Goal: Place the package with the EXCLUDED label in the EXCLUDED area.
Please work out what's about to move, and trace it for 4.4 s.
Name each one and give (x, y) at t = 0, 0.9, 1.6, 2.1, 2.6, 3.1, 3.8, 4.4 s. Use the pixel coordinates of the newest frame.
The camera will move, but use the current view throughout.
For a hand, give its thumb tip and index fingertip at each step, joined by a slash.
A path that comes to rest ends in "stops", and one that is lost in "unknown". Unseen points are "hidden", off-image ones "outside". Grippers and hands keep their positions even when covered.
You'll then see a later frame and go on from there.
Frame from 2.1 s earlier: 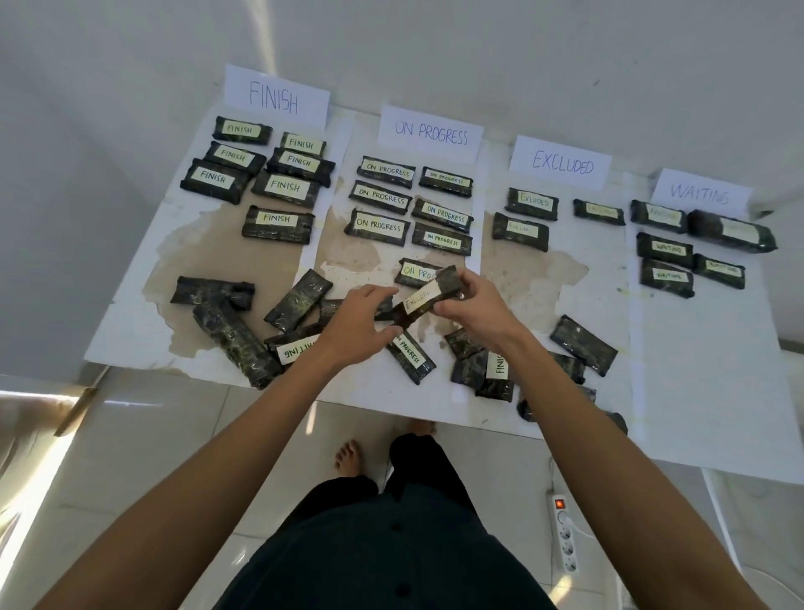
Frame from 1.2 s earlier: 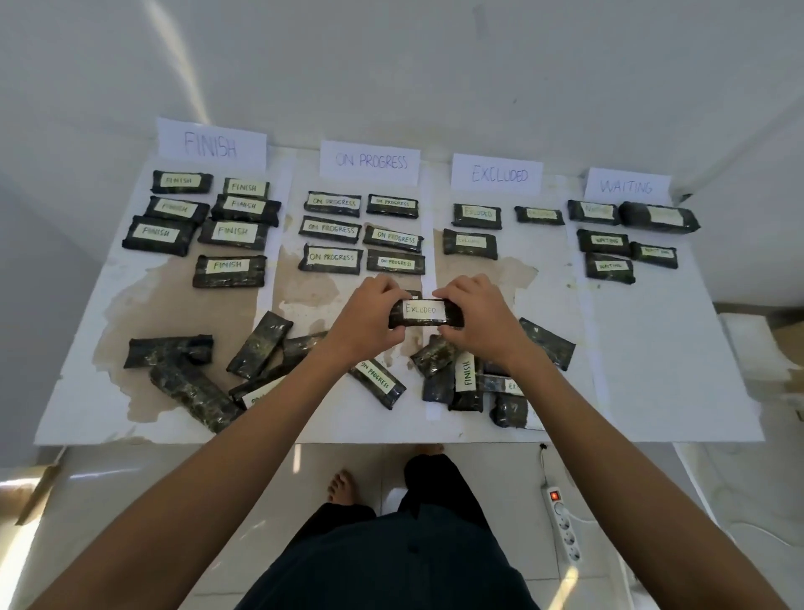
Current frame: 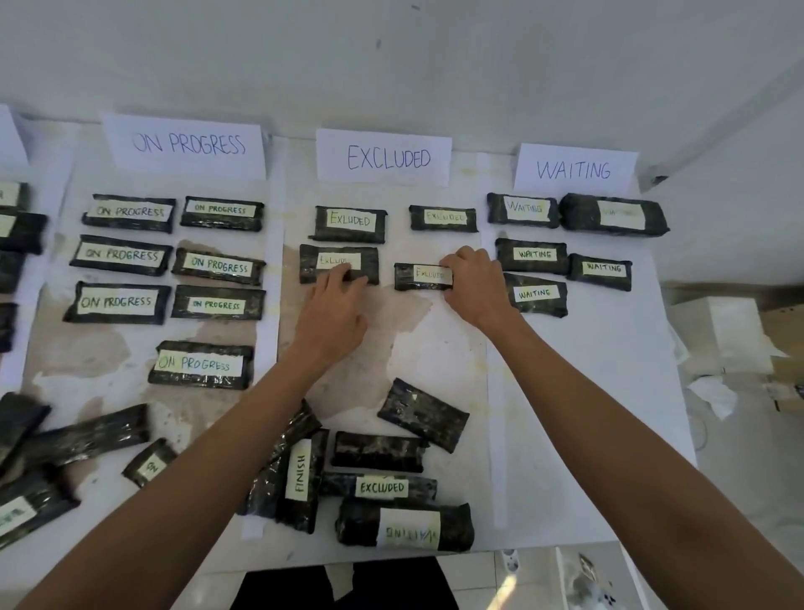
small black package labeled EXCLUDED: (427, 277) (435, 262) stops
wide black package labeled EXCLUDED: (423, 414) (426, 400) (431, 442) (434, 353) (430, 319) (431, 294) (437, 291) (437, 291)
left hand: (356, 315)/(359, 276) (349, 423)/(359, 385) (407, 485)/(415, 415) (399, 373)/(413, 327) (407, 341)/(410, 296) (414, 313)/(413, 271) (359, 432)/(367, 400) (337, 454)/(342, 413)
right hand: (454, 282)/(445, 256) (418, 446)/(431, 380) (422, 476)/(438, 409) (453, 378)/(467, 329) (459, 322)/(441, 280) (466, 299)/(446, 262) (409, 430)/(401, 398) (388, 455)/(385, 430)

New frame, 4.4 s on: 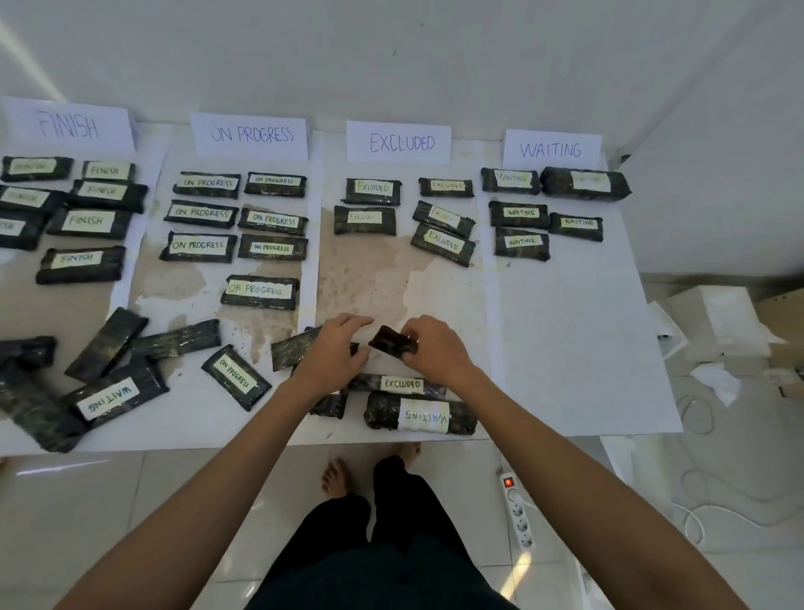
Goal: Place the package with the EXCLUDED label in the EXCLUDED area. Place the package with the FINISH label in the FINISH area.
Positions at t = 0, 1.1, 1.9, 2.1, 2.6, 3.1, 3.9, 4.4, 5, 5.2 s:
narrow black package labeled FINISH: (394, 342) (413, 329) (362, 304) (325, 308) (148, 305) (23, 287) (15, 273) stops
flat black package labeled WAITING: (23, 352) (23, 352) (23, 352) (23, 352) (23, 352) (23, 352) (23, 352) (9, 342) (26, 285) (50, 283)
left hand: (367, 345)/(370, 317) (392, 344)/(386, 321) (327, 314)/(338, 251) (292, 318)/(298, 268) (103, 315)/(105, 275) outside outside outside (16, 331)/(3, 287) (32, 327)/(22, 282)
right hand: (406, 352)/(403, 336) (457, 333)/(433, 319) (332, 275)/(328, 267) (289, 284)/(288, 273) (109, 276)/(121, 266) (75, 278)/(67, 241) (31, 312)/(22, 291) (18, 351)/(14, 322) (13, 317)/(7, 283) (56, 291)/(65, 269)

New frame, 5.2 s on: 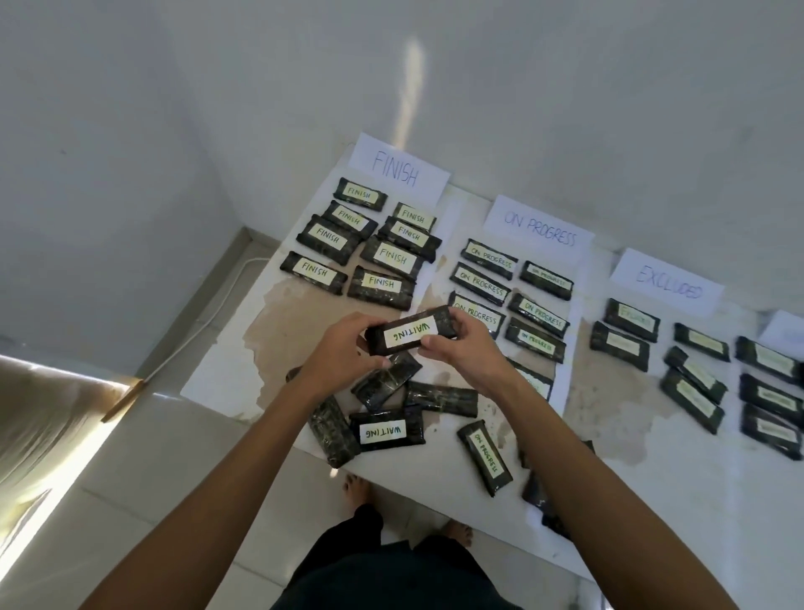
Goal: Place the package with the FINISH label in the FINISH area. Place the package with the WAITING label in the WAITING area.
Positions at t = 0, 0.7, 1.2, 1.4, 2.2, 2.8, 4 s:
flat black package labeled WAITING: (412, 331) (549, 405) (693, 436) (754, 454) outside stops
thick black package labeled WAITING: (621, 569) (621, 569) (621, 569) (621, 569) (621, 569) (621, 569) (683, 551)
left hand: (388, 363)/(388, 319) (514, 395)/(547, 360) (663, 448)/(658, 408) (729, 467)/(713, 425) outside outside (690, 575)/(637, 510)
right hand: (422, 343)/(425, 322) (546, 387)/(534, 367) (736, 446)/(732, 421) outside outside outside outside/(735, 583)

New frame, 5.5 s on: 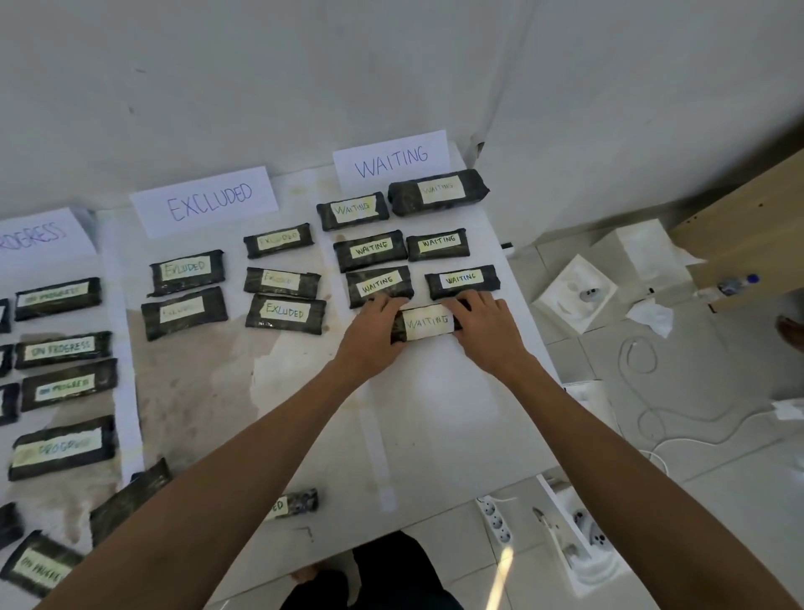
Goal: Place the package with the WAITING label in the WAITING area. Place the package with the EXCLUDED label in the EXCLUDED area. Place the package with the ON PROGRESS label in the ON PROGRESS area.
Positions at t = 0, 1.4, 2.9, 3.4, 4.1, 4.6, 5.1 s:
thick black package labeled WAITING: (427, 322) (443, 304) stops
thin grey-black package labeled EXCLUDED: (284, 506) (272, 499) (203, 335) (184, 339) stops
black package labeled ON PROGRESS: (129, 499) (129, 499) (129, 499) (129, 499) (127, 486) (132, 493) (61, 534)
left hand: (402, 342)/(404, 299) (227, 523)/(245, 489) (158, 356)/(168, 328) (113, 426)/(124, 404) (81, 508)/(96, 482) (81, 524)/(92, 494) (46, 583)/(50, 555)
right hand: (460, 343)/(451, 310) (298, 517)/(286, 485) (331, 341)/(312, 326) (241, 399)/(219, 378) (137, 477)/(132, 469) (117, 496)/(133, 434) (24, 604)/(28, 528)

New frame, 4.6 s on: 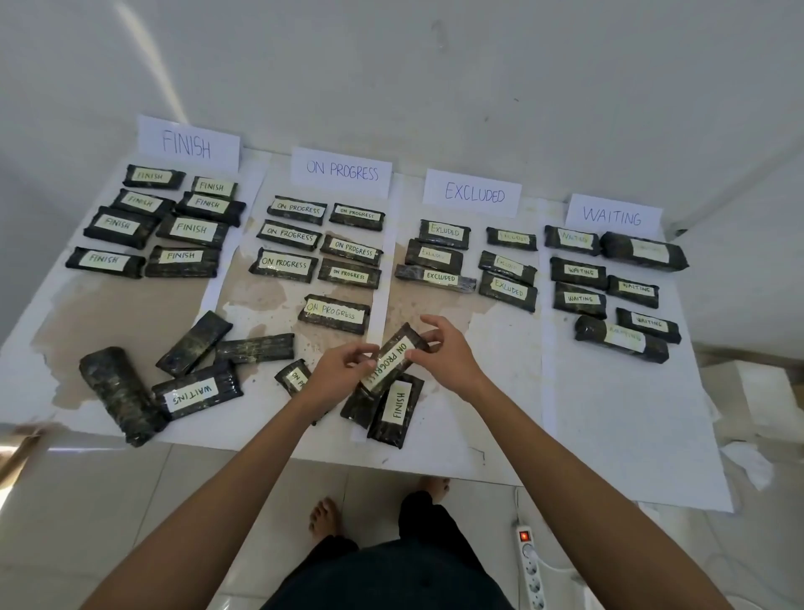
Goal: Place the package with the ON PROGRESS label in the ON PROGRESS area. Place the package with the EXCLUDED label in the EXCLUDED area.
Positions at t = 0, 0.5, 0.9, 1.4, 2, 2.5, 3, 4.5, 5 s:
black package labeled ON PROGRESS: (392, 360) (341, 365) (276, 328) (260, 304) (269, 306) stops
mottled black package labeled EXCLUDED: (195, 343) (195, 343) (195, 343) (200, 338) (182, 328) (149, 320) (122, 309) (436, 308) (434, 307)
left hand: (373, 360)/(379, 346) (347, 385)/(345, 371) (270, 351)/(270, 340) (203, 348)/(193, 323) (168, 319)/(190, 320) (130, 311)/(154, 322) (107, 291)/(121, 296) (416, 316)/(420, 287) (398, 372)/(380, 341)
right hand: (406, 352)/(419, 319) (343, 389)/(350, 345) (291, 352)/(291, 313) (283, 311)/(272, 293) (217, 332)/(200, 291) (186, 313)/(171, 284) (160, 324)/(159, 287) (456, 325)/(457, 298) (436, 345)/(445, 313)

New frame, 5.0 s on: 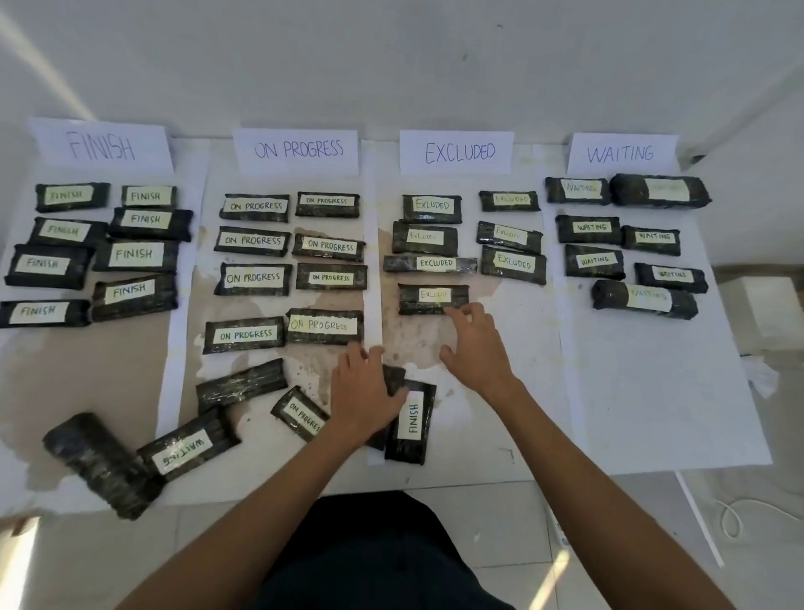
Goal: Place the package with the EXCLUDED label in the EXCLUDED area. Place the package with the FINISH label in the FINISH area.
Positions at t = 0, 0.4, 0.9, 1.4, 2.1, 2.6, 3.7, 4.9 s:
flat black package labeled EXCLUDED: (388, 400) (387, 406) (383, 408) (353, 418) (477, 348) (524, 307) stops
wide black package labeled FINISH: (411, 420) (411, 420) (411, 420) (411, 420) (411, 420) (411, 420) (414, 419) (274, 399)
left hand: (406, 385)/(381, 351) (387, 408)/(396, 407) (361, 412)/(368, 403) (346, 398)/(356, 385) (450, 373)/(463, 325) (500, 315)/(517, 288) (421, 461)/(386, 412) (267, 428)/(245, 377)
right hand: (443, 345)/(448, 306) (429, 401)/(426, 360) (405, 425)/(397, 375) (366, 427)/(382, 394) (509, 352)/(513, 345) (551, 311)/(553, 307) (434, 419)/(427, 376) (298, 418)/(287, 373)

